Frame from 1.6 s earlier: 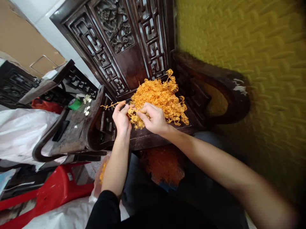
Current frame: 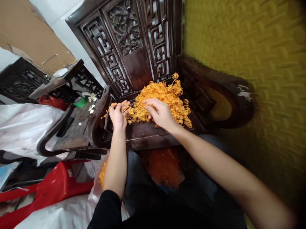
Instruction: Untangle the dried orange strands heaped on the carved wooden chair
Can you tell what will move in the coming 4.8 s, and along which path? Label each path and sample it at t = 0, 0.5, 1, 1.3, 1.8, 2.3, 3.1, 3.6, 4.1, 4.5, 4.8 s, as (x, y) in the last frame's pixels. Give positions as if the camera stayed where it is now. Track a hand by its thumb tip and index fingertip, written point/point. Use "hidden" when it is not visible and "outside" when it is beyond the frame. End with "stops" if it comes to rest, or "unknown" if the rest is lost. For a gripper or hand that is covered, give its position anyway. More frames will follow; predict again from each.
orange branched sprig: (122, 111) (127, 113) (135, 122) (119, 113) hidden hidden hidden hidden hidden hidden hidden
orange branched sprig: hidden hidden hidden hidden hidden (125, 113) (128, 112) (127, 113) (139, 121) (152, 133) (144, 137)
left hand: (120, 104)/(116, 105) (114, 104)/(116, 107) (109, 104)/(125, 114) (109, 104)/(127, 117) (119, 106)/(120, 107) (136, 107)/(131, 103) (129, 102)/(126, 105) (136, 106)/(134, 105) (141, 115)/(144, 114) (155, 124)/(158, 127) (151, 128)/(150, 131)
right hand: (146, 108)/(144, 111) (145, 106)/(157, 116) (137, 115)/(141, 118) (160, 91)/(161, 95) (153, 95)/(156, 100) unknown

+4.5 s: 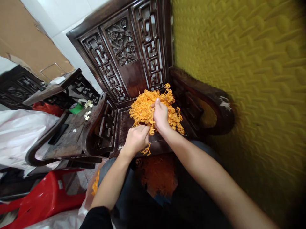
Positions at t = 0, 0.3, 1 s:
orange branched sprig: (146, 140) (137, 144) (127, 141)
left hand: (148, 131)/(151, 133) (144, 135)/(144, 138) (132, 137)/(133, 137)
right hand: (158, 96)/(152, 107) (172, 84)/(165, 94) (131, 120)/(137, 128)

